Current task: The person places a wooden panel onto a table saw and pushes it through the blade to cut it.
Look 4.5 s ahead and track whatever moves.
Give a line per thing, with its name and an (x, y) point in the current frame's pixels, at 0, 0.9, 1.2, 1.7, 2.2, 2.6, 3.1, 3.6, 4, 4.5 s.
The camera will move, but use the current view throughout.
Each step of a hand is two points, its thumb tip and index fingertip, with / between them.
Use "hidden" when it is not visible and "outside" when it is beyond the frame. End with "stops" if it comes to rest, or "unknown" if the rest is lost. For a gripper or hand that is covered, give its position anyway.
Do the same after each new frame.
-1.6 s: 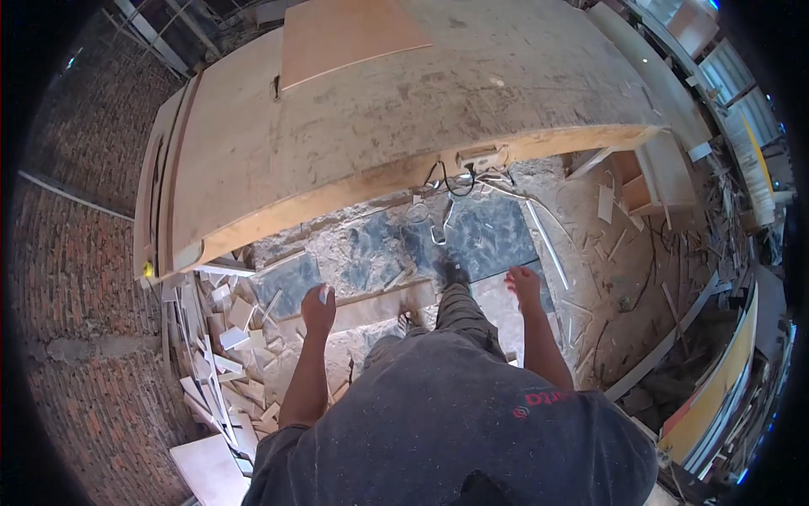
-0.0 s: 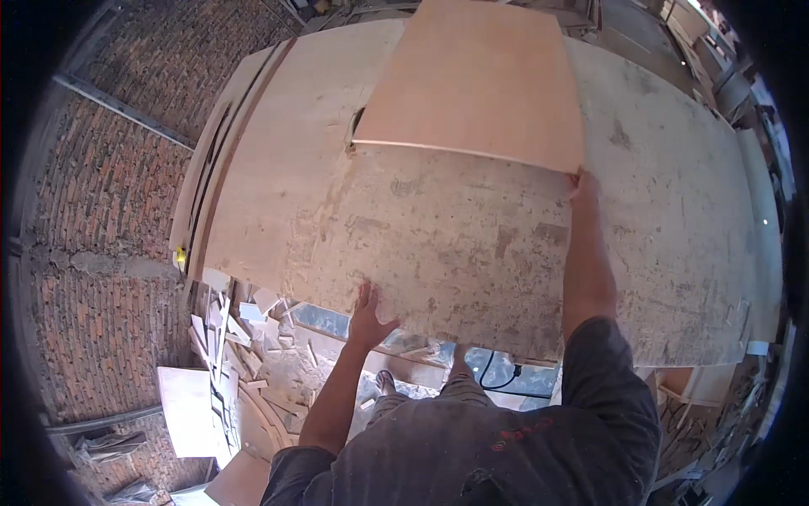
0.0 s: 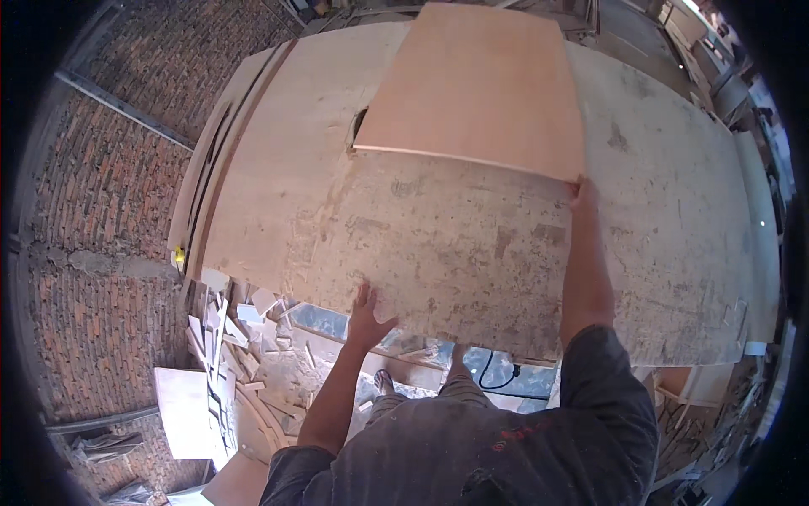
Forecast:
plywood panel: (480, 81) (385, 439) (397, 468) (346, 490) (273, 440) (218, 396) (205, 360) (209, 340) (225, 316) (230, 306)
left hand: (398, 320)/(376, 287) (331, 363)/(343, 353) (326, 404)/(334, 390) (292, 456)/(297, 445) (249, 440)/(252, 432) (221, 398)/(227, 394) (217, 369)/(227, 369) (215, 364)/(225, 365) (215, 356)/(225, 357) (215, 352)/(224, 354)
right hand: (583, 174)/(581, 172) (501, 483)/(490, 483) (511, 477)/(507, 478) (473, 497)/(471, 496) (399, 474)/(404, 472) (341, 454)/(347, 449) (320, 421)/(334, 415) (315, 412)/(329, 406) (321, 399)/(335, 395) (324, 395)/(337, 390)

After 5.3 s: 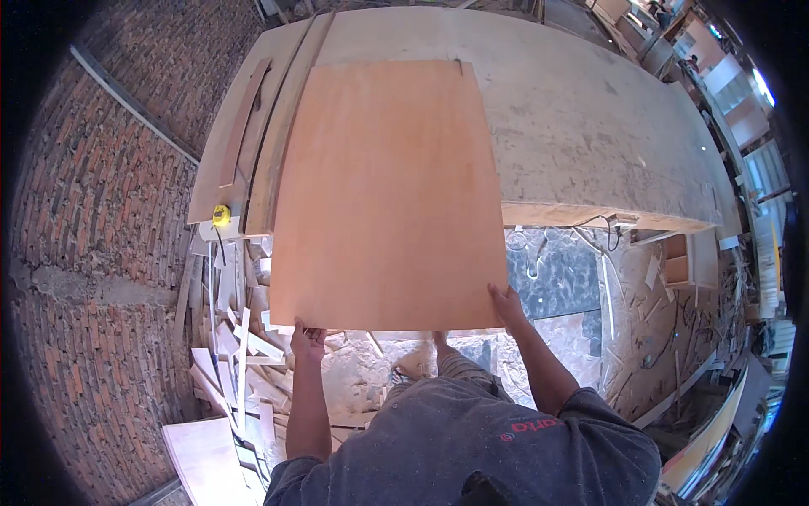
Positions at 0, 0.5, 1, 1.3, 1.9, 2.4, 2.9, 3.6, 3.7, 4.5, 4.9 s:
plywood panel: (389, 187) (396, 152) (391, 130) (391, 129) (379, 129) (386, 105) (387, 94) (378, 89) (377, 88) (382, 71) (378, 65)
left hand: (293, 317)/(307, 318) (326, 296)/(331, 308) (362, 260)/(335, 238) (367, 270)/(348, 224) (365, 263)/(353, 224) (361, 229)/(352, 190) unknown
right hand: (491, 285)/(491, 285) (485, 244)/(487, 248) (475, 227)/(484, 224) (478, 269)/(490, 234) (485, 262)/(492, 238) (481, 227)/(486, 203) (480, 200)/(481, 179) (422, 195)/(417, 165) (423, 195)/(417, 166) (421, 161)/(415, 138) (420, 139)/(414, 119)

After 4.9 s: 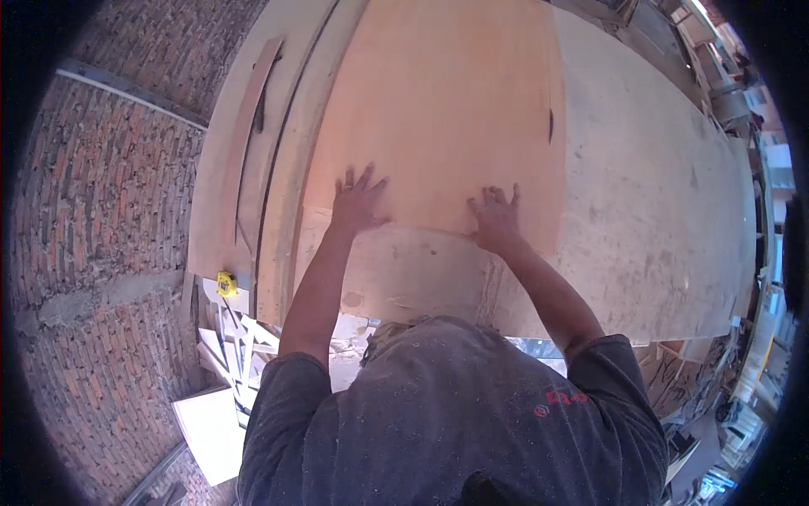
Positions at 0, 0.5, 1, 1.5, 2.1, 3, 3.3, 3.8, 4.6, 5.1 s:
plywood panel: (442, 95) (459, 72) (473, 56) (474, 49) (478, 40) (488, 15) (476, 5) outside (321, 134) (214, 411)
left hand: (388, 220)/(386, 176) (394, 185)/(394, 143) (398, 149)/(397, 109) (402, 132)/(401, 93) (407, 105)/(408, 70) (402, 77)/(394, 39) (394, 83)/(385, 46) (368, 39)/(366, 30) (297, 334)/(284, 323) (348, 468)/(342, 462)
right hand: (475, 233)/(476, 200) (479, 191)/(482, 164) (485, 158)/(485, 139) (486, 143)/(488, 127) (489, 116)/(492, 101) (492, 74)/(496, 79) (509, 73)/(505, 80) (521, 35)/(521, 38) unknown

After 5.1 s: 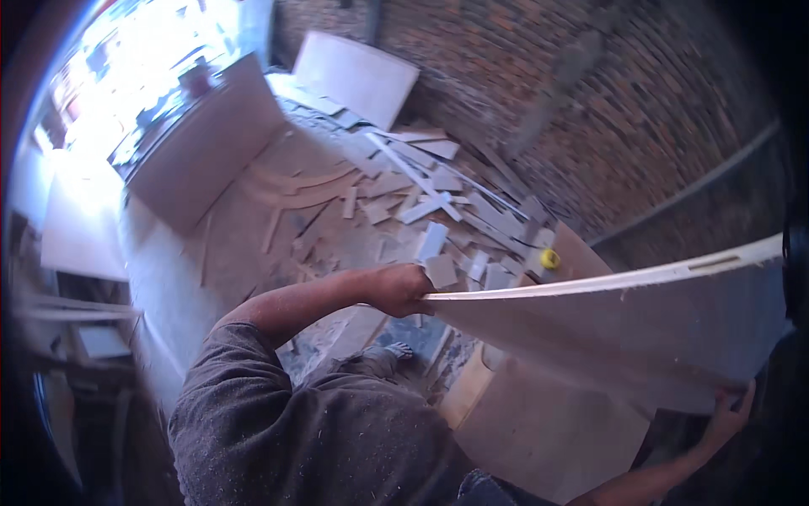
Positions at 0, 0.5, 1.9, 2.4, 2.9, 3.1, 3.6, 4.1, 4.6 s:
plywood panel: (638, 335) (393, 179) (132, 161) (133, 148) (168, 141) (177, 142) (190, 154) (196, 152) (188, 152)
left hand: (428, 313)/(433, 306) (283, 261)/(286, 252) (91, 218)/(78, 222) (98, 206)/(87, 213) (167, 266)/(170, 282) (178, 264)/(182, 276) (152, 199)/(153, 215) (160, 192)/(161, 208) (169, 191)/(171, 206)
right hand: (724, 392)/(750, 382) (675, 268)/(704, 272) (149, 147)/(156, 131) (147, 136)/(152, 124) (176, 137)/(178, 130) (182, 142)/(184, 136) (193, 155)/(193, 154) (208, 138)/(210, 139) (199, 133)/(200, 134)

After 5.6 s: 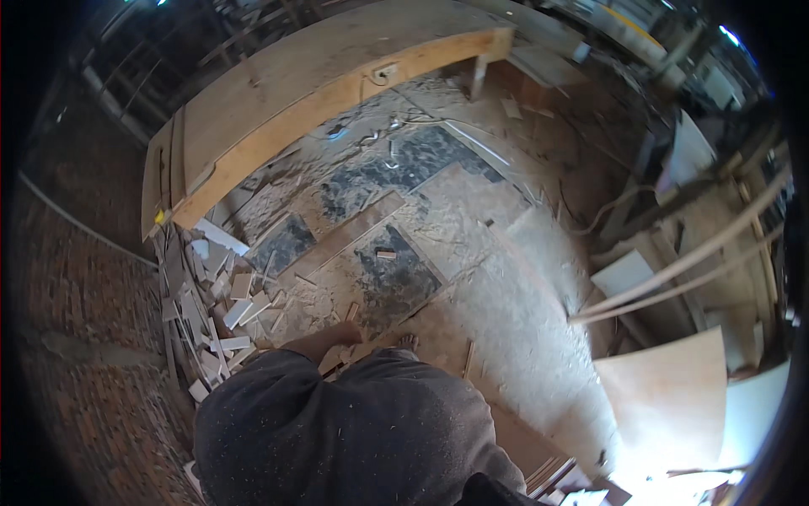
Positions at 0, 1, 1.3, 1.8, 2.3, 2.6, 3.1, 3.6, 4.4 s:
narrow plywood strip: (250, 70) (250, 70) (250, 70) (250, 70) (250, 70) (250, 70) (250, 70) (252, 75) (334, 49)
left hand: (359, 345)/(358, 345) (362, 280)/(361, 284) (361, 277)/(359, 280) (302, 242)/(298, 244) (268, 195)/(252, 202) (241, 157)/(224, 162) (246, 146)/(226, 156) stops
right hand: (501, 450)/(501, 455) (532, 240)/(540, 244) (476, 168)/(479, 170) (447, 181)/(453, 183) (380, 64)/(384, 66) (353, 53)/(357, 56) (287, 47)/(289, 48) (247, 74)/(253, 71) (336, 53)/(344, 52)

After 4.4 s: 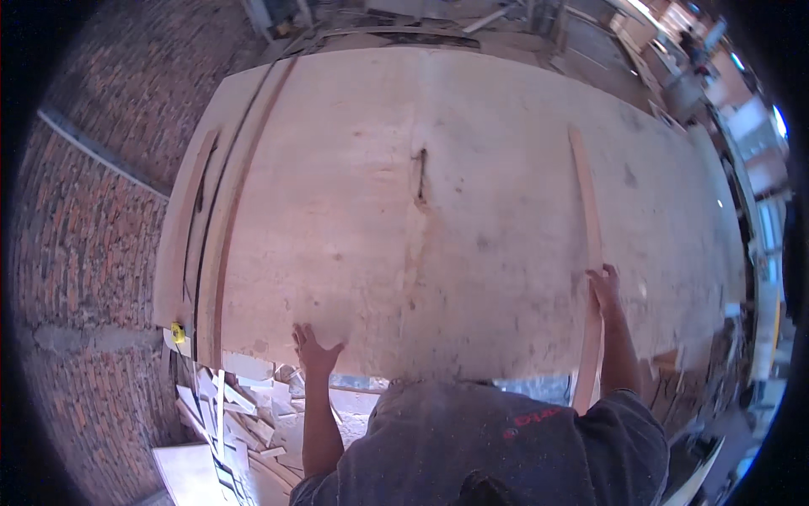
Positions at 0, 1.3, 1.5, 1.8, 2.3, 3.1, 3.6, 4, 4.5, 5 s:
narrow plywood strip: (594, 266) (460, 432) (411, 456) (341, 480) (251, 495) hidden hidden hidden hidden hidden
left hand: (343, 345)/(305, 323) outside outside outside outside outside outside outside outside outside
right hand: (588, 270)/(596, 267) (518, 406)/(524, 387) (481, 426)/(480, 407) (424, 458)/(413, 443) (247, 483)/(243, 480) outside outside outside outside outside

